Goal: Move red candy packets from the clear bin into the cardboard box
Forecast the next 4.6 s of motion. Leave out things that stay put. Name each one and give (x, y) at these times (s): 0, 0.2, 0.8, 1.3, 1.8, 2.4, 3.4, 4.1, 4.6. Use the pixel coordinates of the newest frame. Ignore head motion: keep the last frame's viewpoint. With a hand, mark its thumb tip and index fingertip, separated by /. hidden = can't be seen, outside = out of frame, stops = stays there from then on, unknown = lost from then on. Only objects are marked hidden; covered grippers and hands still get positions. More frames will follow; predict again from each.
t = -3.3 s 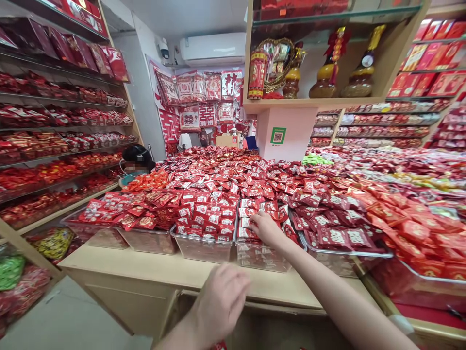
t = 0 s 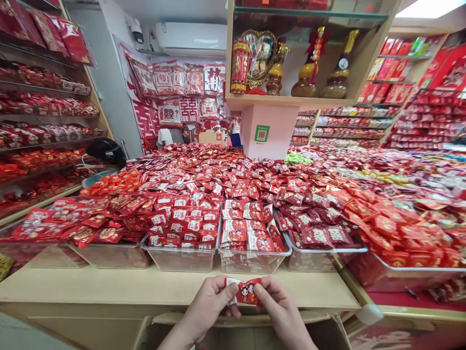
red and white candy packet: (244, 292) (247, 292) (237, 238) (237, 235) (234, 235) hidden hidden hidden hidden
left hand: (239, 283)/(243, 293) (232, 278)/(240, 289) (235, 285)/(238, 285) (233, 283)/(236, 279) (229, 278)/(229, 274) (233, 281)/(233, 278) stops
right hand: (256, 287)/(253, 294) (261, 284)/(258, 287) (242, 238)/(244, 239) (245, 232)/(244, 230) (241, 237)/(238, 233) (230, 234)/(230, 228) (230, 223)/(227, 223) (236, 207)/(231, 207) (234, 211)/(233, 210)

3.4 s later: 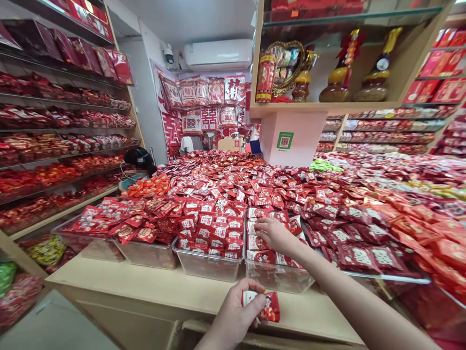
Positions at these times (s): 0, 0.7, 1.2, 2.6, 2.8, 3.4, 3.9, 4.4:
red and white candy packet: (264, 305) (265, 308) (266, 309) (260, 297) (263, 302) (263, 248) (264, 251) hidden
red and white candy packet: hidden hidden hidden hidden hidden (265, 302) (266, 314) (272, 311)
left hand: (266, 296)/(264, 295) (266, 298)/(264, 296) (267, 297)/(265, 296) (266, 297)/(257, 275) (266, 298)/(259, 278) (266, 298)/(264, 290) (264, 294)/(262, 294) (267, 301)/(274, 307)
right hand: (258, 232)/(254, 231) (262, 216)/(257, 215) (260, 219)/(259, 219) (267, 299)/(265, 295) (272, 281)/(273, 289) (260, 250)/(259, 251) (273, 247)/(267, 248) (272, 298)/(270, 295)

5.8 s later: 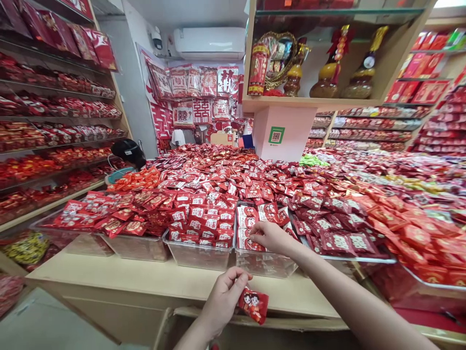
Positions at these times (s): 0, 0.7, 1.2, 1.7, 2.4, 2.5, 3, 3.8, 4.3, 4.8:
red and white candy packet: (253, 304) (250, 279) (252, 282) (260, 248) (248, 205) (248, 205) (248, 206) (248, 206) hidden hidden
left hand: (247, 275)/(251, 281) (243, 271)/(243, 264) (245, 275)/(243, 263) (240, 269)/(240, 261) (250, 278)/(250, 275) (250, 279)/(251, 276) (252, 281)/(253, 279) stops
right hand: (252, 238)/(252, 239) (253, 255)/(253, 261) (255, 284)/(260, 279) (269, 249)/(274, 243) (254, 202)/(251, 201) (254, 202)/(252, 201) (254, 237)/(254, 237) (256, 239)/(257, 242) (240, 240)/(243, 218) (246, 230)/(248, 211)

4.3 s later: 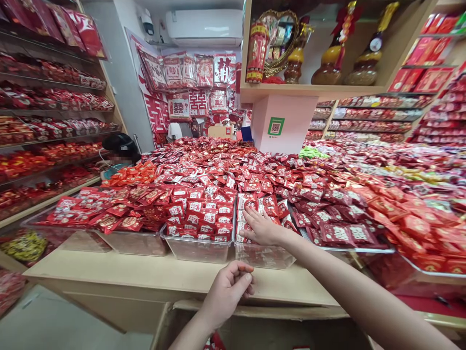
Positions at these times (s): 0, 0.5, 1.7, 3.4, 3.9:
right hand: (238, 233)/(241, 211) (244, 223)/(247, 204) (259, 195)/(260, 192) (256, 176)/(257, 177) (273, 198)/(272, 200)

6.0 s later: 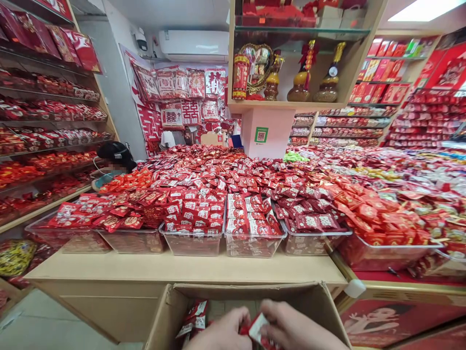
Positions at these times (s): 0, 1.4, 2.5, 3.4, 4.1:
red and white candy packet: (257, 330) (259, 274) (271, 210) hidden hidden
red and white candy packet: hidden (234, 281) (209, 273) (227, 270) (240, 259)
left hand: (258, 347)/(255, 336) (245, 276)/(242, 255) (217, 252)/(214, 245) (215, 239)/(229, 233) (242, 259)/(241, 258)
right hand: (263, 341)/(264, 341) (264, 276)/(264, 263) (274, 209)/(273, 204) (233, 265)/(230, 260) (247, 252)/(247, 260)

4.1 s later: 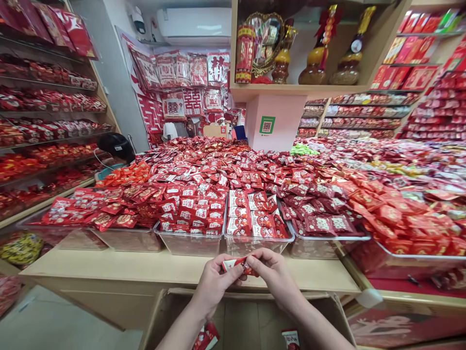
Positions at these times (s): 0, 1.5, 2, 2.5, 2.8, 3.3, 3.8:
handful of red and white candy packets: hidden hidden (201, 325) (240, 301) (243, 216) (247, 226) (253, 241)
left hand: (242, 267)/(241, 265) outside/(225, 331) outside/(218, 329) (237, 289)/(244, 284) (251, 209)/(246, 212) unknown

